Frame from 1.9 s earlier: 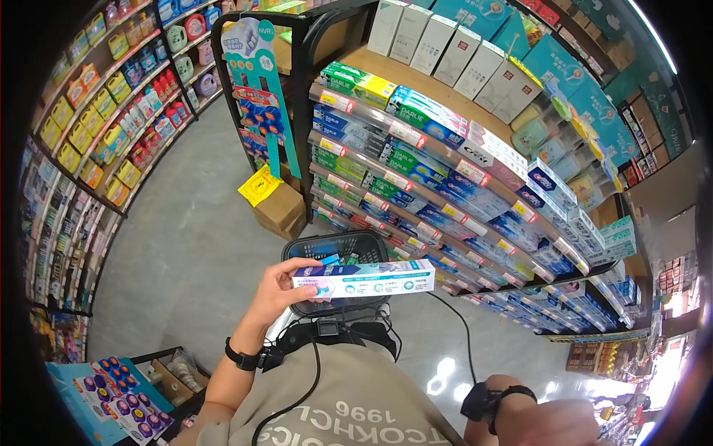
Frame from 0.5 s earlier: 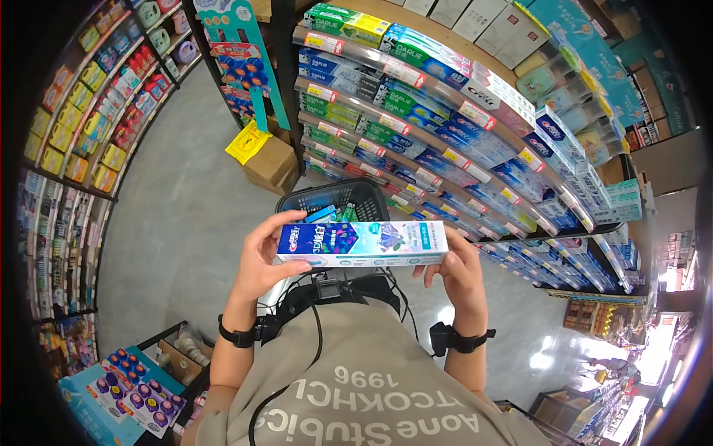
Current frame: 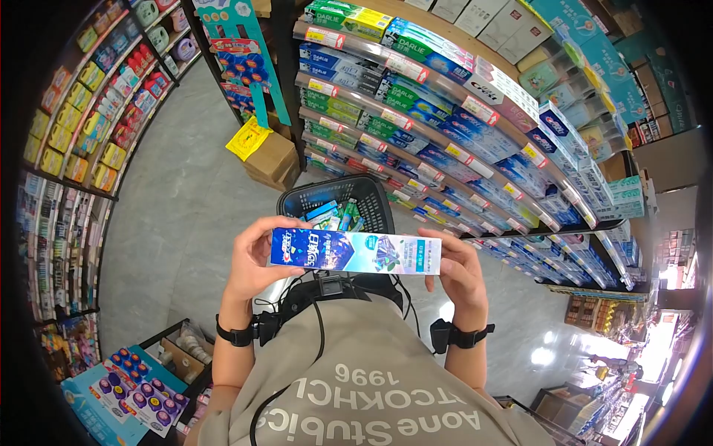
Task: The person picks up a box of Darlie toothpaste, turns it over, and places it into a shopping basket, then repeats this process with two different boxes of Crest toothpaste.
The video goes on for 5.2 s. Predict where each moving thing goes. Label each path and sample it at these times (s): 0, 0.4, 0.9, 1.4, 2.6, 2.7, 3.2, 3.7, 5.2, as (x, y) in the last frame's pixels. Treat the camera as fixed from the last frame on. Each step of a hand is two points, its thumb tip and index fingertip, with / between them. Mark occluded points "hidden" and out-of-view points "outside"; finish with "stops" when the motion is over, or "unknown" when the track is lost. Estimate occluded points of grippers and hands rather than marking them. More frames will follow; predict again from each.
blue and white Crest toothpaste box: (356, 252) (354, 253) (356, 251) hidden (362, 231) (364, 233) (364, 237) (365, 249) (359, 245)

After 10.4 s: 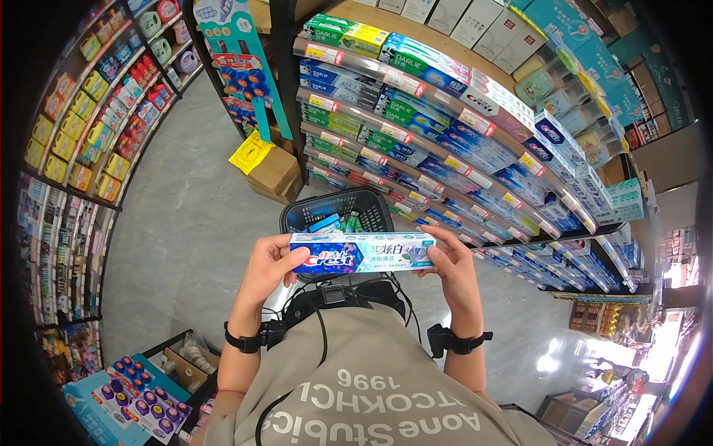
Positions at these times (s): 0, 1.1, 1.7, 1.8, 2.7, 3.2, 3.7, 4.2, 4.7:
blue and white Crest toothpaste box: (363, 253) (367, 249) (367, 247) (367, 247) (368, 249) (371, 253) (377, 245) (351, 237) (351, 237)
left hand: (307, 250)/(315, 249) (312, 246)/(319, 247) (314, 242)/(320, 246) (314, 242)/(320, 246) (314, 246)/(320, 247) (325, 249)/(329, 253) (288, 266)/(295, 272) (292, 248)/(299, 256) (359, 161)/(363, 175)

